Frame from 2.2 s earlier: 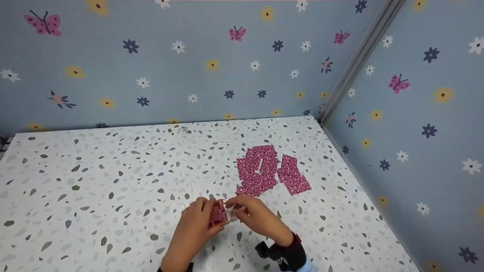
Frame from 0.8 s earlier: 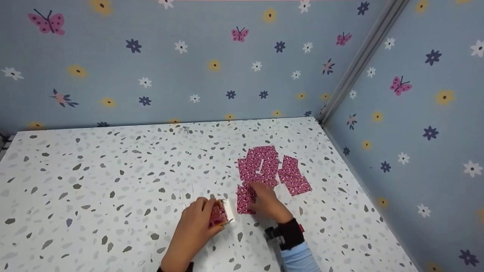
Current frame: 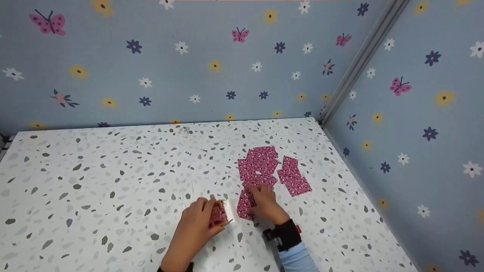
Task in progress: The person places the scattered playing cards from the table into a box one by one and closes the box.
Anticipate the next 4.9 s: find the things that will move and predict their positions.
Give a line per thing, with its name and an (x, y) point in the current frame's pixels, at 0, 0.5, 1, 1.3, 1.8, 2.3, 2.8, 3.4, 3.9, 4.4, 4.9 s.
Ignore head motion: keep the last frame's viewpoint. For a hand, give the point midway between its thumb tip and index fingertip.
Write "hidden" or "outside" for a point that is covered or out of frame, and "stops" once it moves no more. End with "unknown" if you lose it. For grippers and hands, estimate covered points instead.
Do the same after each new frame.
pink patterned playing card: (247, 206) (246, 213) (247, 213) (249, 208) (249, 189) (239, 202) (235, 207) (233, 207) (227, 209) (223, 211) hidden
right hand: (242, 194) (245, 201) (247, 198) (248, 189) (254, 179) (246, 188) (239, 192) (234, 191) (226, 194) (223, 204) (232, 202)

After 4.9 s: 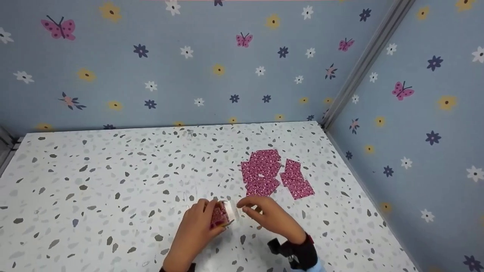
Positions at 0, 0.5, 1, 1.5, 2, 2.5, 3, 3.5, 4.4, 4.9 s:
pink patterned playing card: (293, 169) (293, 169) (290, 170) (290, 170) (289, 171) (288, 173) (288, 176) (289, 175) (269, 176) (252, 192)
right hand: (235, 204) (271, 189) (286, 165) (282, 166) (284, 169) (284, 166) (284, 171) (286, 165) (272, 164) (257, 180)

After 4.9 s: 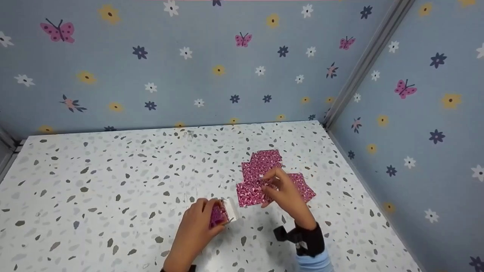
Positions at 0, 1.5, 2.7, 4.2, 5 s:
pink patterned playing card: (252, 193) (234, 209) (226, 213) hidden hidden
right hand: (257, 181) (232, 198) (226, 205) (300, 188) (304, 196)

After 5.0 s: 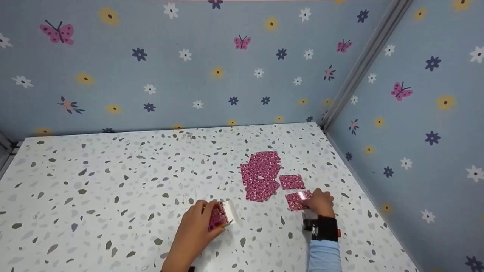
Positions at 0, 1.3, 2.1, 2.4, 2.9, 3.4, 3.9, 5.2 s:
pink patterned playing card: (299, 200) (282, 195) (246, 203) (241, 207) (237, 209) (233, 210) (228, 214) (227, 217)
right hand: (302, 197) (284, 184) (251, 192) (247, 195) (238, 198) (238, 197) (233, 203) (228, 214)

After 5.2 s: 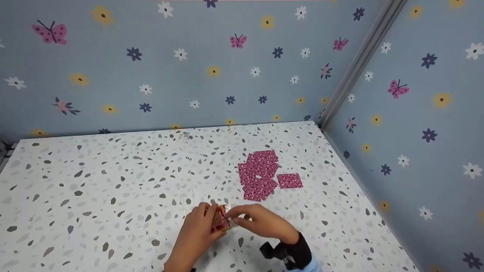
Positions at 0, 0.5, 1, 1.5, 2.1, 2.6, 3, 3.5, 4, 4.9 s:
pink patterned playing card: (290, 181) (290, 181) (286, 180) (288, 183) (293, 191) (290, 198) (283, 204) (266, 204) (250, 199) (233, 208)
right hand: (225, 214) (261, 183) (278, 176) (282, 179) (287, 185) (282, 185) (276, 188) (260, 182) (252, 182) (234, 194)

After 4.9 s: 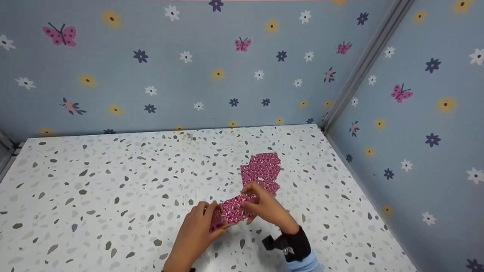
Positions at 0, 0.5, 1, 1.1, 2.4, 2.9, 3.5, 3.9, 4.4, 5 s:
pink patterned playing card: (235, 209) (231, 213) (225, 216) (224, 216) hidden hidden hidden hidden hidden hidden
pink patterned playing card: (248, 176) (248, 176) (248, 176) (248, 176) (247, 175) (247, 176) (248, 179) (249, 182) (252, 183) (250, 189)
right hand: (236, 196) (229, 197) (221, 203) (220, 203) (239, 170) (241, 169) (242, 171) (246, 172) (251, 165) (250, 178)

